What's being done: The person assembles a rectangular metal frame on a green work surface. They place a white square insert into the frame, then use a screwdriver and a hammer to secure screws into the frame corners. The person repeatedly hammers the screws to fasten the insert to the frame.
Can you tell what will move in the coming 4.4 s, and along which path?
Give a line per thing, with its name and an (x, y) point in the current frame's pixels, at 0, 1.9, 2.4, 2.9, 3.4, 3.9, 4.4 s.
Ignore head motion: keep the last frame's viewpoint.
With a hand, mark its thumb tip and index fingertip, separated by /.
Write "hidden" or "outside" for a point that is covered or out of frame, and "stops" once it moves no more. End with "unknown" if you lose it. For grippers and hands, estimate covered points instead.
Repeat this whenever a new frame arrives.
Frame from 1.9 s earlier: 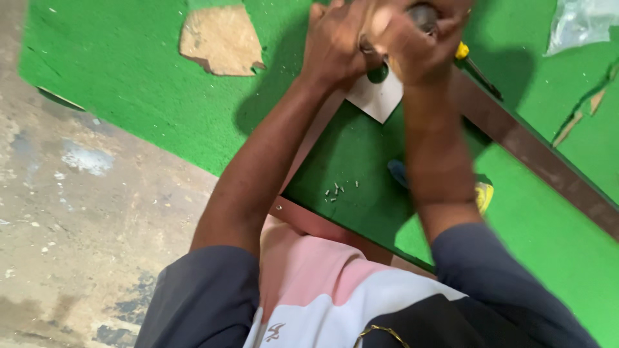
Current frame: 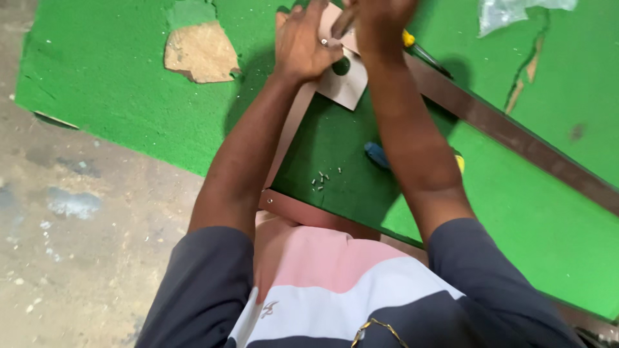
steel cylindrical driver tool: (345, 20) (416, 19) (389, 20) (389, 16) (388, 11) (385, 19) (412, 30)
left hand: (341, 51)/(328, 1) (256, 183)/(251, 178) (162, 185)/(167, 188) (396, 38)/(384, 6) (400, 26)/outside (388, 48)/(393, 24) (376, 65)/(380, 31)
right hand: outside/(378, 5) outside/(449, 5) outside/(429, 8) outside outside outside outside

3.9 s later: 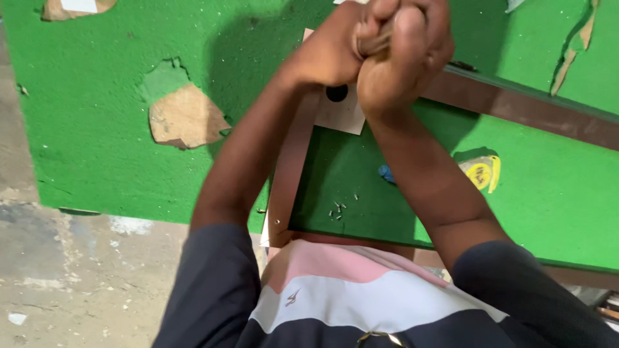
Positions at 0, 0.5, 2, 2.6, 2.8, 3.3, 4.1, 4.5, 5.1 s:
steel cylindrical driver tool: (377, 41) (416, 42) (385, 23) (416, 33) (370, 36) (417, 183) hidden hidden (406, 43)
left hand: (389, 59)/(391, 30) (379, 72)/(377, 31) (377, 51)/(387, 8) (372, 75)/(377, 31) (390, 61)/(401, 25) (385, 175)/(400, 134) (354, 99)/(327, 61) (351, 96)/(327, 59) (343, 103)/(325, 83)
right hand: (403, 15)/(390, 21) (383, 9)/(381, 11) (365, 19)/(361, 24) (367, 13)/(379, 13) (390, 4)/(392, 10) (416, 195)/(420, 165) unknown

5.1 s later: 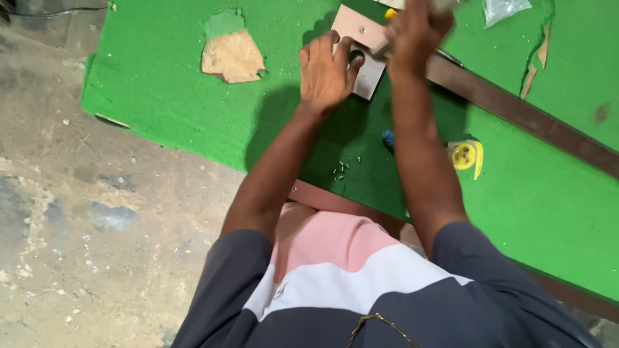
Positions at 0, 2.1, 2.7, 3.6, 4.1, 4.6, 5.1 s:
steel cylindrical driver tool: (411, 21) hidden hidden hidden (445, 215) stops
white square insert with hole: (368, 76) hidden hidden hidden hidden (333, 84) (329, 146)
left hand: (360, 63)/(349, 42) outside outside (203, 161)/(205, 176) (254, 193)/(257, 190) (253, 189)/(258, 188) (233, 178)/(232, 174)

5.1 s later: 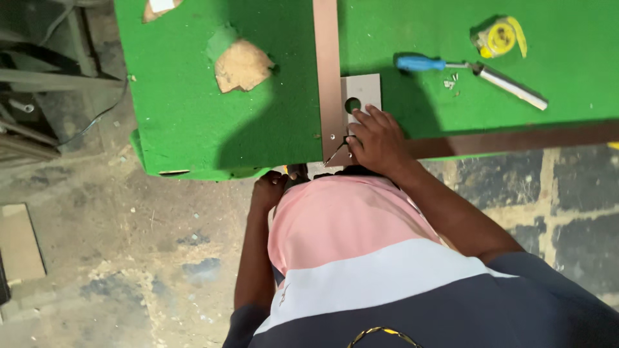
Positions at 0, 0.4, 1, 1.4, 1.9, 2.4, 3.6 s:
white square insert with hole: (363, 97) (361, 111) (363, 115) (363, 118) (357, 122) stops
rectangular copper-coloured metal frame: (327, 58) (326, 91) (328, 84) (328, 78) (328, 77) (328, 69) (330, 129)
left hand: (288, 175)/(286, 172) (336, 183)/(341, 141) (348, 166)/(350, 143) (344, 163)/(353, 137) (345, 164)/(349, 140) (348, 170)/(352, 137) (363, 179)/(349, 181)
right hand: (350, 140)/(351, 126) (358, 99)/(366, 76) (358, 99)/(363, 83) (359, 104)/(363, 87) (358, 119)/(362, 102) (355, 117)/(362, 102) (382, 134)/(373, 120)

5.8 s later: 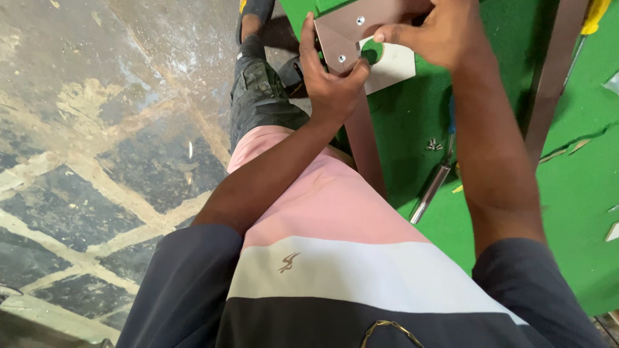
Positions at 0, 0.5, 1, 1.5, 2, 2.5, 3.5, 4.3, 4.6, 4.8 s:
rectangular copper-coloured metal frame: (387, 12) (381, 9) (386, 13) (394, 6) outside outside outside outside stops
single small screw: hidden hidden hidden hidden hidden (421, 79) (357, 16) stops

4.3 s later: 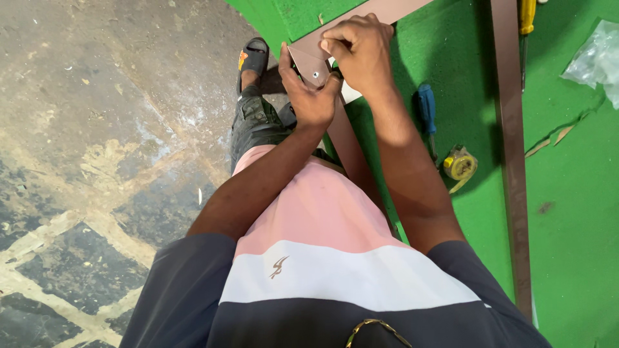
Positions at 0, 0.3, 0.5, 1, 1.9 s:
steel cylindrical driver tool: (435, 171) (435, 171) (435, 171) (427, 197) (489, 181)
rectangular copper-coloured metal frame: (395, 8) (395, 6) (396, 6) (354, 28) (342, 36)
right hand: (322, 42)/(327, 38) (322, 41)/(326, 39) (320, 43)/(326, 38) (415, 171)/(437, 161) (484, 190)/(535, 184)

